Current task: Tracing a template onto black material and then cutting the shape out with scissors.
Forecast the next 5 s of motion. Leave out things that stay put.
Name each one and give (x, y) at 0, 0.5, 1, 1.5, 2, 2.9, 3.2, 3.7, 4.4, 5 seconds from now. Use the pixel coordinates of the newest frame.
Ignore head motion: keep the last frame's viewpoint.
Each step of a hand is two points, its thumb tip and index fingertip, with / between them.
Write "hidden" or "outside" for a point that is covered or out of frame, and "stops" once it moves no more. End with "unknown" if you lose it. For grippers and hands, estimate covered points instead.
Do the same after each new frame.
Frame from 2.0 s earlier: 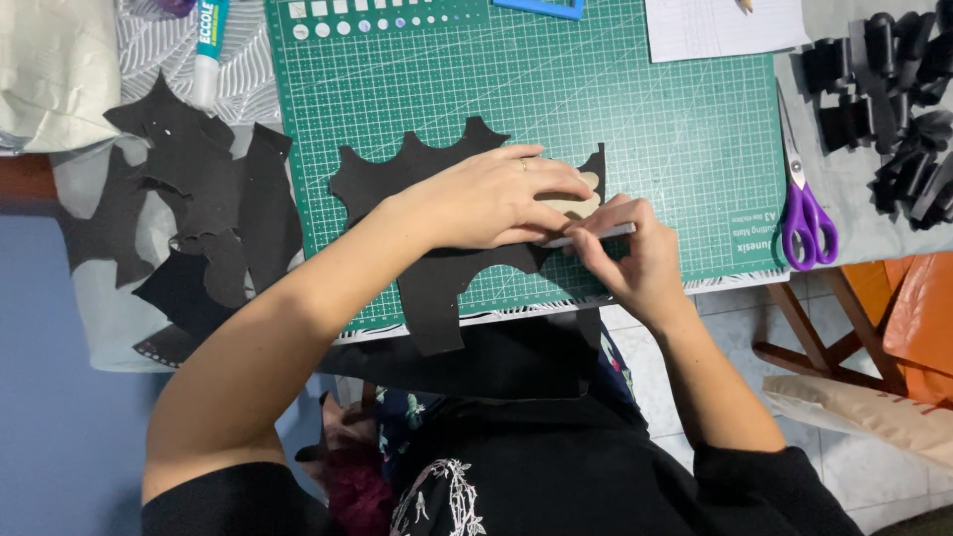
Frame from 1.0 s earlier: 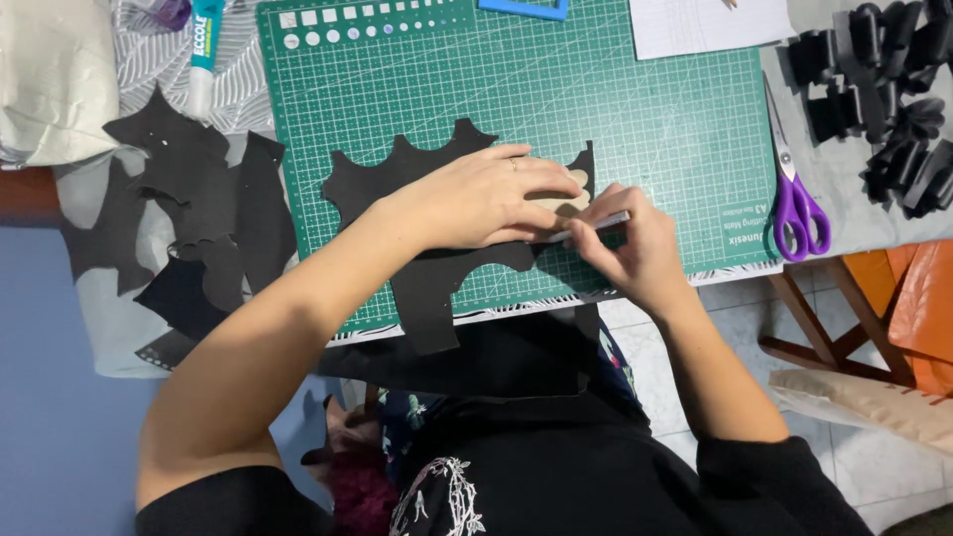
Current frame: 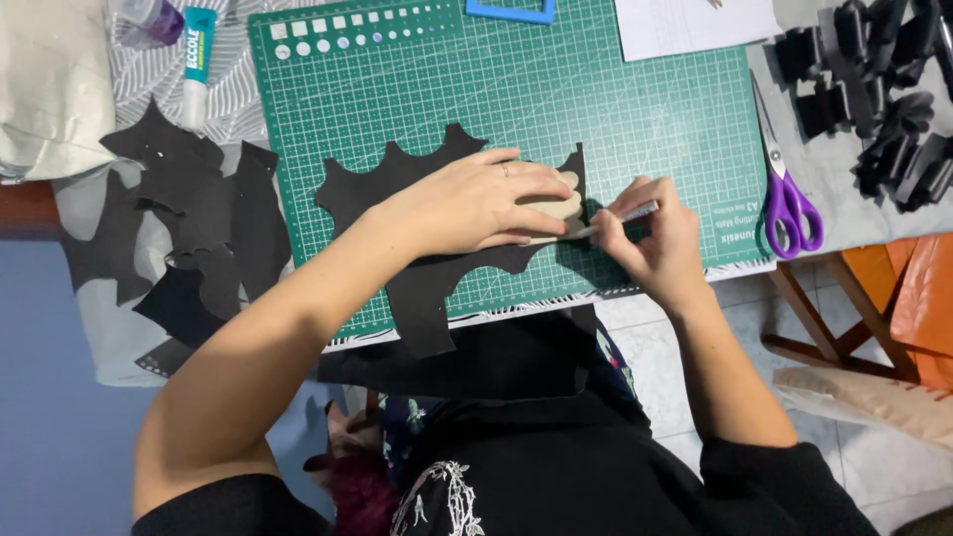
white marking pen: (615, 222) (622, 216) (625, 216) (629, 206) (628, 209) stops
left hand: (530, 239)/(565, 227) (532, 233)/(566, 229) (538, 224)/(572, 227) stops
right hand: (591, 214)/(615, 212) (599, 205)/(624, 208) (610, 200)/(632, 204) (618, 192)/(641, 196) (612, 194)/(636, 198) (616, 196)/(643, 202) (611, 202)/(637, 207) (617, 194)/(641, 200) (615, 193)/(639, 199) (610, 198)/(635, 203)

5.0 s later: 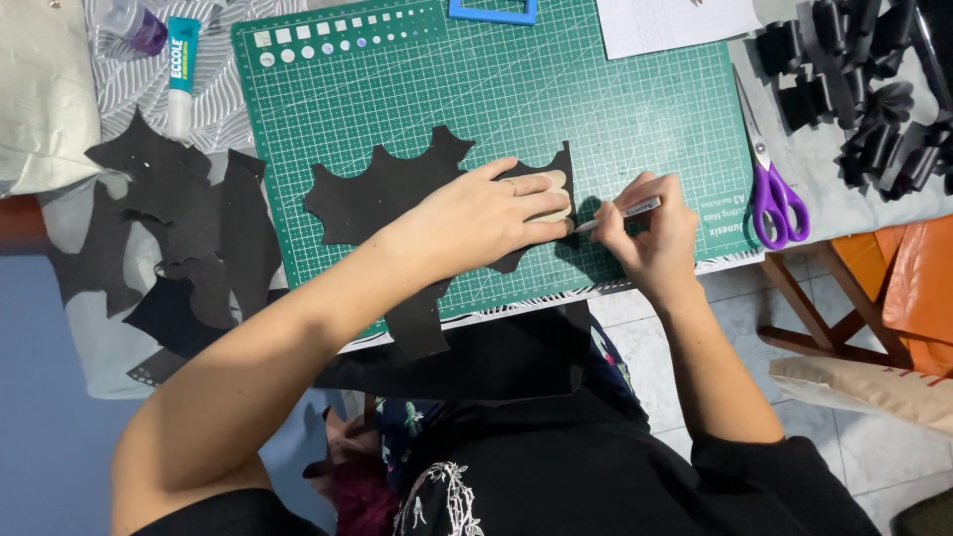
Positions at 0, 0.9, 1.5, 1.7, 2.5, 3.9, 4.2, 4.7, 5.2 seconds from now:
white marking pen: (618, 216) (622, 191) (621, 196) (619, 202) (617, 195) (650, 188) (644, 165) (623, 187) (619, 188)
left hand: (528, 223)/(563, 223) (531, 225)/(572, 227) (536, 222)/(574, 223) (536, 223)/(573, 223) (534, 224)/(573, 225) (533, 222)/(574, 219) (531, 228)/(569, 214) (527, 238)/(567, 212) (525, 242)/(569, 208)
right hand: (601, 198)/(626, 203) (610, 174)/(633, 178) (610, 177)/(633, 182) (604, 182)/(627, 188) (606, 176)/(628, 181) (644, 168)/(664, 170) (629, 161)/(648, 156) (604, 173)/(627, 181) (599, 171)/(624, 180)

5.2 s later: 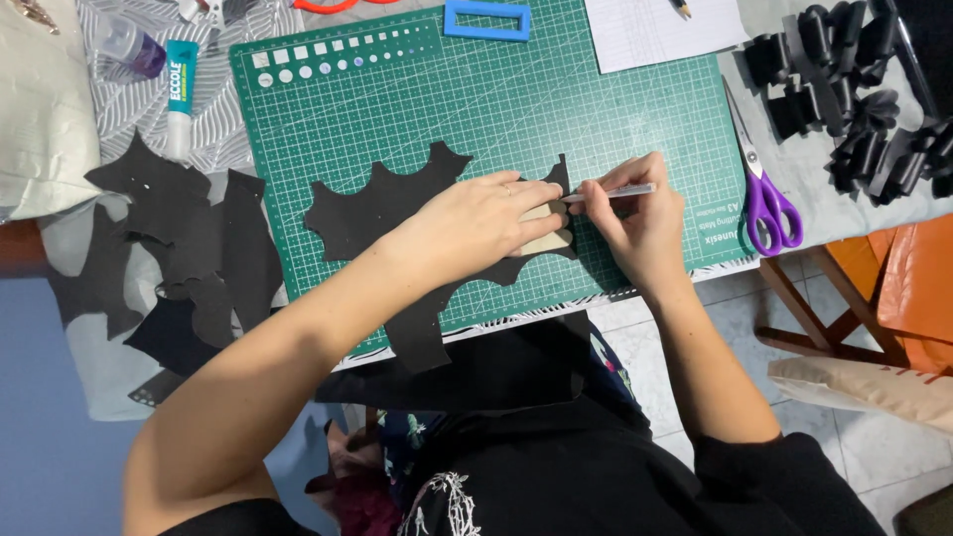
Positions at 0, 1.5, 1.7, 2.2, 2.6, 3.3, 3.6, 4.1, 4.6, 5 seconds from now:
white marking pen: (609, 194) (617, 200) (617, 196) (619, 198) (630, 185) (603, 173) (601, 177) (611, 179) (616, 188) (615, 189)
left hand: (519, 248)/(561, 214) (523, 242)/(562, 210) (524, 242)/(563, 210) (524, 241)/(562, 211) (528, 239)/(563, 211) (541, 229)/(570, 205) stops
right hand: (589, 178)/(613, 186) (601, 179)/(621, 189) (598, 177)/(619, 188) (601, 179)/(623, 189) (612, 166)/(634, 173) (587, 164)/(612, 165) (589, 165)/(613, 169) (601, 162)/(622, 170) (604, 168)/(626, 176) (602, 170)/(624, 179)

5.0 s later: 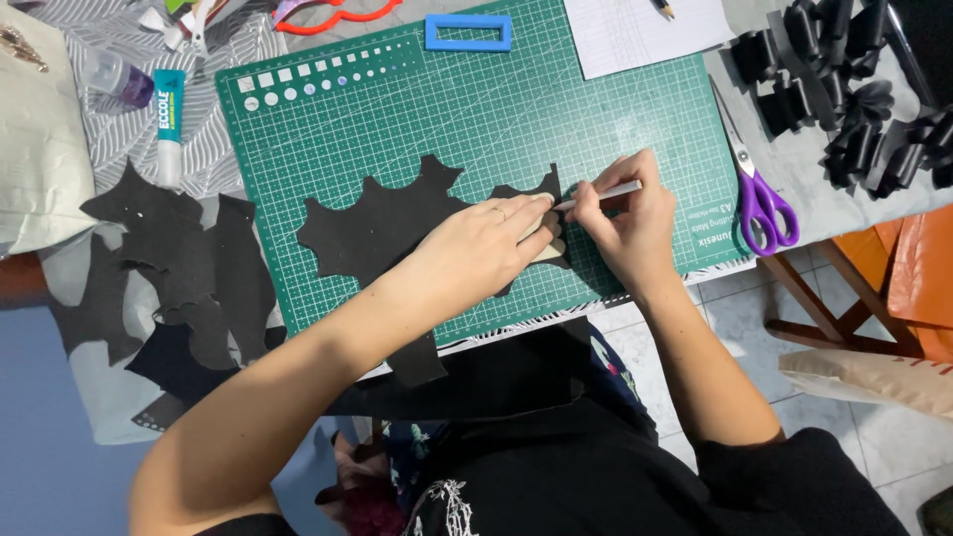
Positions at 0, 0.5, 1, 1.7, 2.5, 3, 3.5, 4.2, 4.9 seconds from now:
white marking pen: (599, 197) (600, 190) (586, 192) (593, 191) (576, 196) (554, 202) (556, 202) (564, 184) (560, 176)
left hand: (523, 239)/(550, 219) (524, 237)/(553, 220) (530, 245)/(550, 225) (542, 263)/(554, 232) (545, 264)/(554, 237) (548, 265)/(554, 246) (550, 265)/(555, 250) (563, 285)/(561, 229) (606, 293)/(558, 223)
right hand: (585, 178)/(608, 186) (588, 170)/(609, 179) (571, 178)/(598, 181) (584, 180)/(611, 183) (559, 190)/(589, 187) (542, 195)/(565, 192) (536, 196)/(560, 191) (553, 181)/(573, 173) (536, 180)/(559, 170)

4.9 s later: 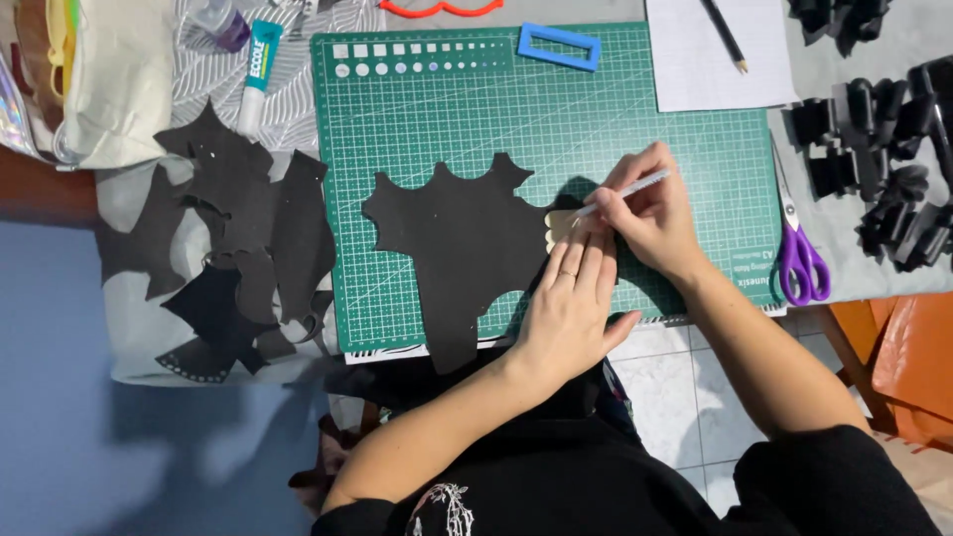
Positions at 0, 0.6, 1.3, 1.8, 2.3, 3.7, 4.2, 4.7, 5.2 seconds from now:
white marking pen: (622, 192) (603, 206) (604, 211) (601, 210) (604, 209) (605, 203) (611, 198) (610, 197) (622, 187)
right hand: (598, 192)/(622, 186) (578, 206)/(603, 204) (576, 207)/(600, 208) (575, 206)/(599, 209) (578, 207)/(603, 206) (584, 195)/(608, 196) (586, 192)/(613, 194) (587, 190)/(615, 192) (598, 183)/(626, 181)

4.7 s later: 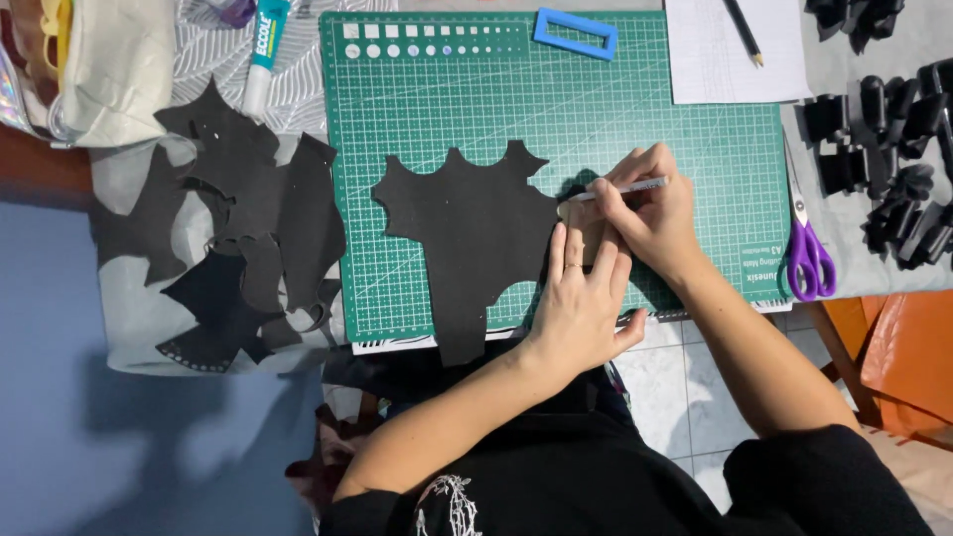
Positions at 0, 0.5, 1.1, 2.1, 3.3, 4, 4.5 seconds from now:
white marking pen: (618, 189) (631, 180) (619, 205) (615, 217) (612, 210) (613, 219) (615, 227)
right hand: (595, 181)/(623, 184) (607, 174)/(635, 173) (592, 196)/(624, 197) (587, 210)/(614, 211) (590, 200)/(617, 205) (585, 212)/(614, 214) (586, 220)/(612, 223)

